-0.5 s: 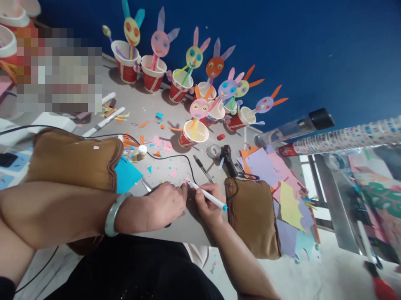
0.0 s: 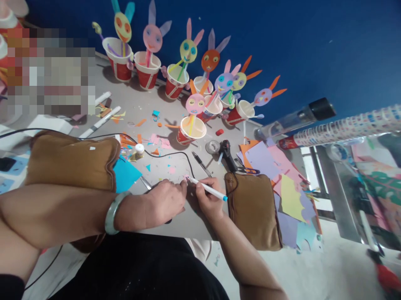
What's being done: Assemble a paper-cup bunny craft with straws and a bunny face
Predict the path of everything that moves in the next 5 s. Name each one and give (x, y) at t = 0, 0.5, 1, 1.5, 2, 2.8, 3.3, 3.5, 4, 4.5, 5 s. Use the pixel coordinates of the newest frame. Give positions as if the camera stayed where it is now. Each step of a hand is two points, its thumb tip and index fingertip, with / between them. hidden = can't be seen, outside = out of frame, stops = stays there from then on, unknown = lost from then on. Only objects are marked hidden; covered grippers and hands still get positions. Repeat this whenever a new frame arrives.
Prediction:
small pink paper cutout: (172, 170) (172, 170) (172, 170) (172, 170) (172, 170) (172, 170) (172, 170) (172, 170) (172, 170) (181, 181) (183, 183)
left hand: (181, 204)/(185, 182) (179, 202)/(185, 181) (181, 202)/(185, 180) (181, 201)/(184, 179) (180, 202)/(184, 179) (182, 201)/(185, 179) (183, 203)/(187, 174) (184, 202)/(187, 172) (181, 208)/(180, 177) (188, 231)/(189, 195) (184, 225)/(187, 197)
right hand: (198, 182)/(198, 184) (200, 180)/(201, 184) (198, 182)/(199, 184) (197, 181)/(198, 185) (197, 182)/(199, 185) (198, 180)/(199, 182) (204, 180)/(206, 180) (204, 181)/(207, 180) (202, 182)/(205, 181) (199, 184)/(201, 184) (195, 187)/(197, 188)

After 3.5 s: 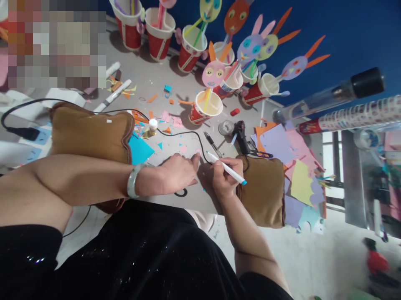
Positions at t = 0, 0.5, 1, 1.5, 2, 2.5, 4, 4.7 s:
white marker with blue end: (227, 168) (226, 170) (222, 171) (219, 174) (215, 173) stops
small pink paper cutout: (183, 150) (183, 150) (192, 161) stops
left hand: (195, 180)/(199, 153) (191, 185)/(191, 157) (197, 205)/(199, 174) (193, 200)/(197, 176) (193, 201)/(199, 174) (192, 198)/(198, 173) (192, 197)/(194, 175) (192, 198)/(194, 176)
right hand: (216, 161)/(219, 161) (214, 162)/(217, 162) (211, 163)/(213, 164) (206, 167)/(209, 168) (203, 166)/(205, 169) stops

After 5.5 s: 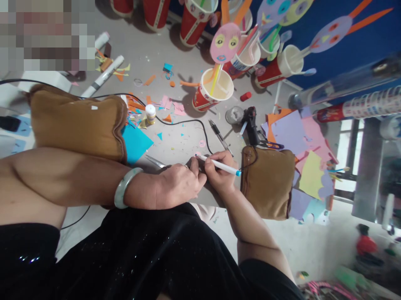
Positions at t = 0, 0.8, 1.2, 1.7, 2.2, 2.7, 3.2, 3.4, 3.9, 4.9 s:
white marker with blue end: (220, 165) (222, 164) (221, 164) (219, 164) (219, 164) (214, 167) (210, 167) (210, 167) (211, 166) (218, 168)
left hand: (194, 192)/(199, 168) (195, 191)/(199, 169) (195, 188)/(201, 167) (195, 190)/(202, 166) (196, 187)/(202, 166) (197, 190)/(204, 166) (196, 184)/(202, 167) (196, 184)/(202, 168) (194, 181)/(201, 164) (193, 176)/(199, 168)
right hand: (207, 157)/(209, 162) (210, 157)/(211, 157) (208, 157)/(210, 158) (206, 157)/(209, 158) (206, 156)/(208, 157) (202, 163)/(197, 157) (200, 165)/(192, 159) (201, 165)/(193, 159) (203, 163)/(194, 158) (203, 160)/(202, 160)

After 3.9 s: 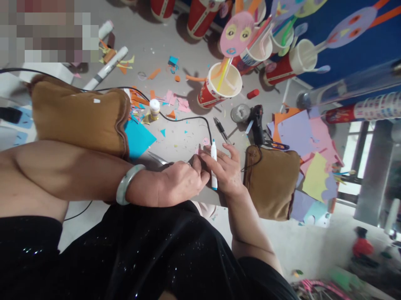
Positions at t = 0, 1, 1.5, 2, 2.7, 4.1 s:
white marker with blue end: (214, 164) (222, 166) stops
right hand: (206, 161)/(197, 156) (206, 159)/(205, 158) stops

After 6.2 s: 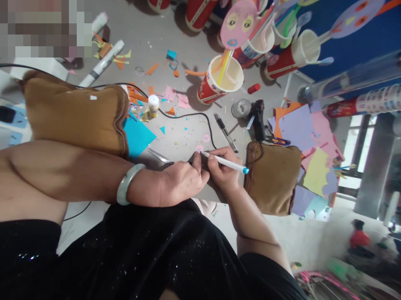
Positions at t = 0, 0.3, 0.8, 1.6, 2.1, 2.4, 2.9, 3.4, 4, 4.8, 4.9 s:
white marker with blue end: (227, 163) (227, 162) (226, 162) (225, 160) (225, 161) (227, 161) (225, 160) (228, 161) (229, 154) (231, 153) (233, 155)
left hand: (196, 171)/(201, 163) (195, 172)/(200, 164) (195, 171)/(202, 163) (197, 172)/(200, 165) (196, 171)/(200, 164) (196, 172)/(200, 165) (196, 172)/(200, 165) (196, 171)/(198, 166) stops
right hand: (209, 154)/(209, 157) (210, 153)/(210, 155) (209, 154)/(208, 157) (210, 152)/(209, 153) (210, 152)/(209, 154) (211, 152)/(209, 153) (210, 152)/(209, 154) (212, 152)/(211, 152) (217, 147)/(217, 145) (217, 146)/(218, 142) (219, 146)/(222, 142)

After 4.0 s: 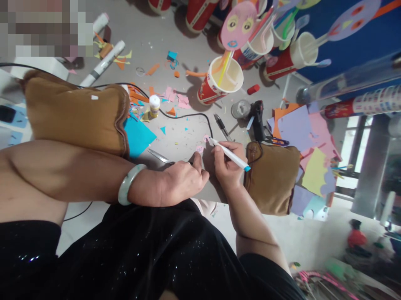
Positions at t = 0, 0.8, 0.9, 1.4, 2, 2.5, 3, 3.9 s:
white marker with blue end: (229, 154) (231, 154) (234, 156) (253, 171) (251, 163) (246, 150) (236, 143) (235, 144)
left hand: (194, 173)/(193, 170) (195, 173)/(194, 169) (196, 172)/(195, 168) (193, 172)/(199, 168) (195, 189)/(197, 168) stops
right hand: (217, 147)/(217, 145) (217, 146)/(218, 142) (219, 146)/(222, 142) (238, 150)/(236, 145) (239, 156)/(236, 141) (238, 148)/(232, 136) (235, 146)/(229, 134) (222, 150)/(219, 141)

